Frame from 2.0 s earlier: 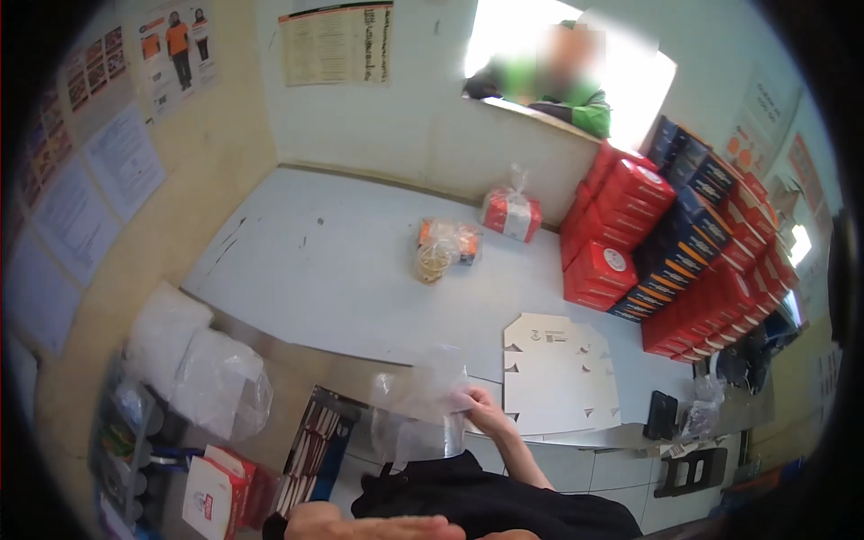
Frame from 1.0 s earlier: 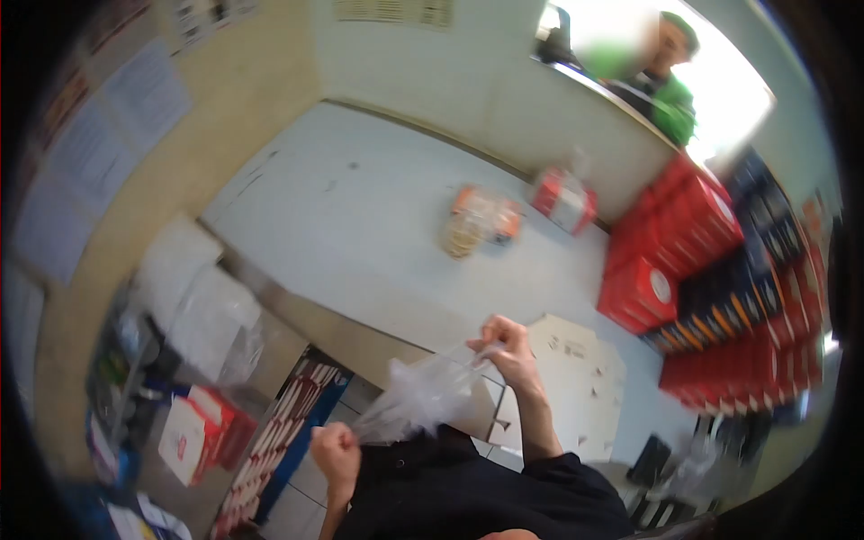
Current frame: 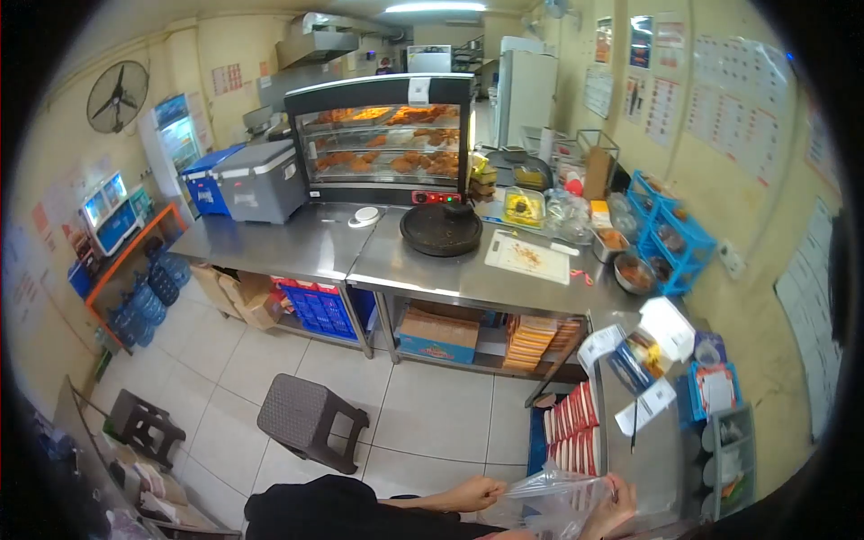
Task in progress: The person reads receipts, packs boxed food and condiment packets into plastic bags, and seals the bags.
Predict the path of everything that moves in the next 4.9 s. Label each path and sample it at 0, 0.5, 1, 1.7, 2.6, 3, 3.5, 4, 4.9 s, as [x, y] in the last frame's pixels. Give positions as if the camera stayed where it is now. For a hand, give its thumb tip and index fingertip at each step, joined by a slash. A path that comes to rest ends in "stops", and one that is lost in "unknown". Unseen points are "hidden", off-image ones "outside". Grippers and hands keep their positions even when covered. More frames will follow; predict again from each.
clear plastic bag: [556, 502] [472, 290] [383, 213] [393, 166] [386, 158] [393, 154] [380, 157] [394, 146] [385, 168]
white receipt with QR code: [420, 90] [420, 90] [420, 90] [416, 96] [415, 95] [404, 126] [406, 138] [419, 95] [430, 82]
left hand: [496, 496]/[492, 495] [439, 311]/[434, 290] [354, 213]/[356, 212] [370, 162]/[375, 165] [384, 147]/[385, 144] [399, 140]/[399, 142] [401, 146]/[402, 148] [389, 143]/[378, 136] [371, 165]/[355, 163]
right hand: [608, 484]/[612, 474] [494, 254]/[496, 256] [404, 166]/[404, 158] [420, 105]/[428, 95] [418, 103]/[426, 93] [404, 128]/[404, 118] [406, 137]/[413, 143] [420, 89]/[421, 83] [434, 76]/[440, 77]

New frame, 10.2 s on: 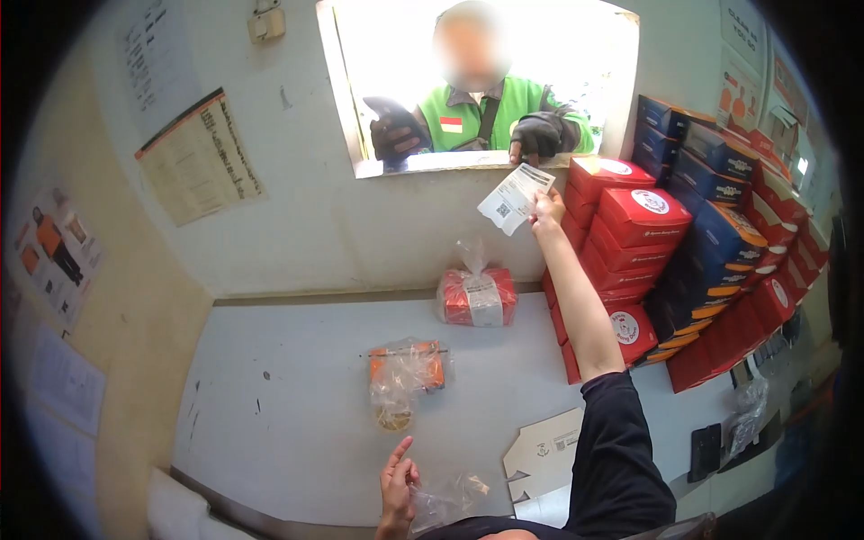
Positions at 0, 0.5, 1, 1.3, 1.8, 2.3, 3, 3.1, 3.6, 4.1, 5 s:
clear plastic bag: [448, 502] [449, 497] outside outside hidden outside hidden hidden hidden hidden hidden
white receipt with QR code: [516, 197] [501, 179] hidden hidden hidden hidden hidden hidden hidden hidden hidden
left hand: [411, 460]/[411, 438] [402, 462]/[400, 445] outside unknown
right hand: [535, 188]/[543, 185] [526, 175]/[546, 179] outside outside unknown

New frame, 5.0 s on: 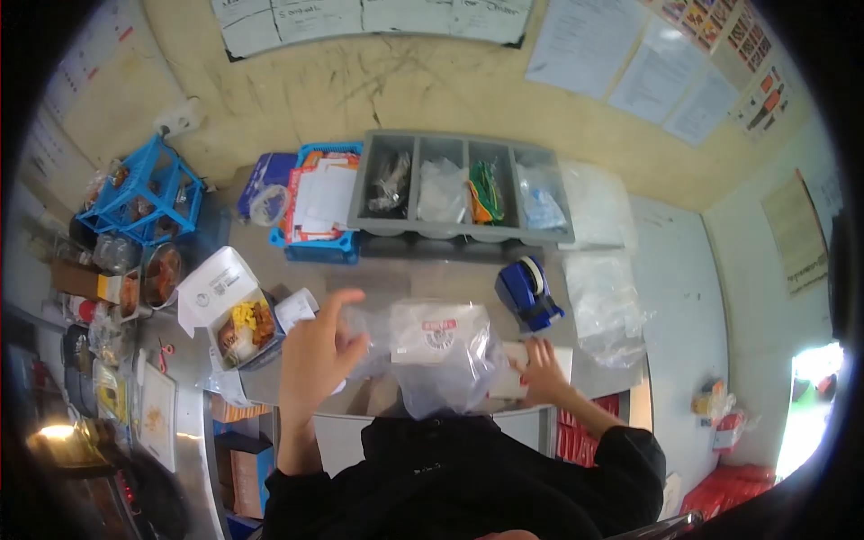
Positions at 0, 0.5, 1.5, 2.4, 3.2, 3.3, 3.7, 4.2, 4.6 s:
clear plastic bag: [429, 358] [420, 356] [450, 346] [463, 320] stops
small red and white food box: [531, 373] [527, 239] [500, 357] [507, 337] stops
clear disposable plastic gloves: hidden hidden hidden [445, 170] [504, 141] [486, 169] [497, 179] [495, 184] [497, 189]
left hand: [347, 334]/[346, 287] [357, 341]/[303, 263] [443, 364]/[453, 339] [442, 173]/[431, 155] [417, 168]/[410, 169] [425, 168]/[418, 171] [440, 164]/[439, 167] stops
right hand: [520, 391]/[502, 352] [451, 365]/[427, 246] [534, 389]/[538, 379] [448, 160]/[451, 161] [500, 121]/[501, 122] [469, 157]/[470, 155] [441, 180]/[448, 178] [455, 175]/[458, 178] [469, 171]/[474, 175]

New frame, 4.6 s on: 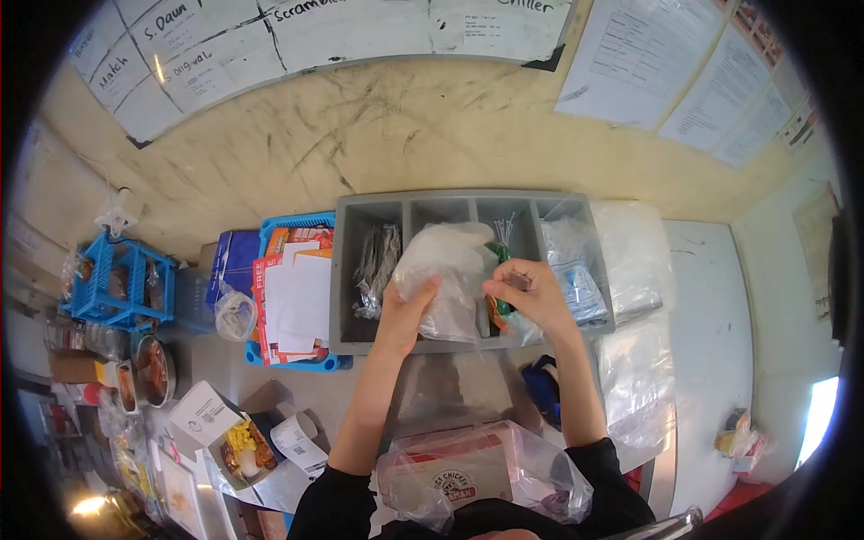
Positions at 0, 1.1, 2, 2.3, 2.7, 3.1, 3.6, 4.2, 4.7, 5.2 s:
clear plastic bag: [479, 478] [479, 478] [446, 519] [426, 511] outside outside [455, 533] outside [469, 524] outside
long white order receipt: [300, 444] [300, 444] [300, 444] [323, 459] [259, 431] outside [473, 503] [457, 497] [482, 491] outside
clear disposable plastic gloves: [524, 317] [631, 388] [473, 493] hidden hidden hidden hidden hidden hidden hidden
left hand: [440, 282]/[437, 270] [473, 318]/[454, 270] outside [283, 462]/[257, 452] [235, 527]/[170, 504] outside outside outside outside outside
right hand: [483, 292]/[491, 292] [671, 317]/[663, 335] [370, 506]/[349, 499] [427, 533]/[399, 522] outside unknown

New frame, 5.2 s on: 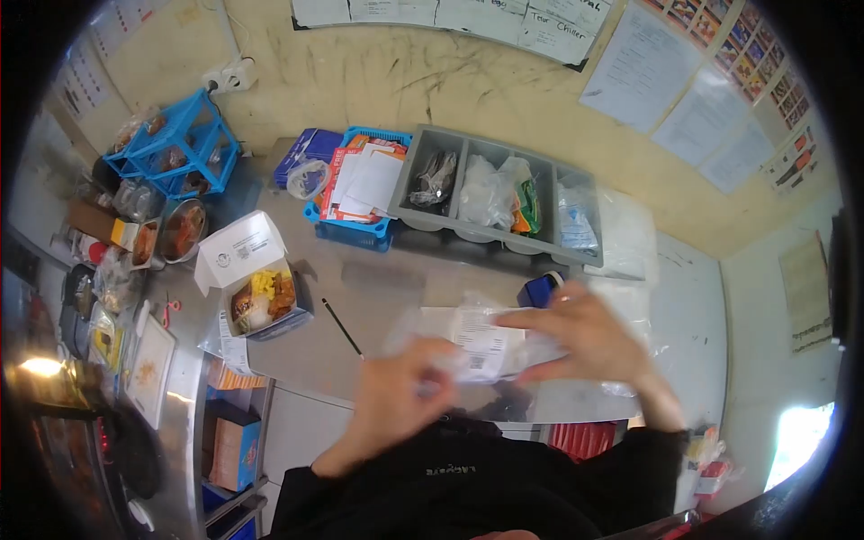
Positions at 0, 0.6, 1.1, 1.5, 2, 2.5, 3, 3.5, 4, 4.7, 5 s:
clear plastic bag: [473, 346] [458, 356] [465, 364] [468, 369] [467, 347] [478, 353] [483, 329] [479, 323] [479, 330] [483, 320] [484, 318]
large red and white food box: [462, 342] [451, 348] [457, 350] [464, 358] [461, 341] [477, 345] [481, 322] [479, 315] [476, 328] [485, 310] [485, 307]
long white order receipt: [482, 344] [466, 331] [461, 333] [472, 342] [460, 323] [483, 321] [502, 319] [494, 313] [501, 328] [500, 311] [497, 303]
left hand: [445, 381]/[448, 348] [501, 378]/[504, 355] [490, 389]/[505, 360] [495, 387]/[506, 359] [491, 397]/[479, 366] [473, 361]/[462, 325] [483, 336]/[474, 331] [480, 339]/[464, 336] [483, 337]/[463, 336] stops
right hand: [527, 381]/[528, 344] [502, 397]/[548, 331] [483, 355]/[508, 348] [493, 372]/[497, 352] [471, 329]/[484, 335] [474, 332]/[484, 329] [557, 180]/[555, 176] [541, 178]/[541, 181] [544, 198]/[542, 197] [528, 174]/[531, 173] [522, 174]/[524, 173]

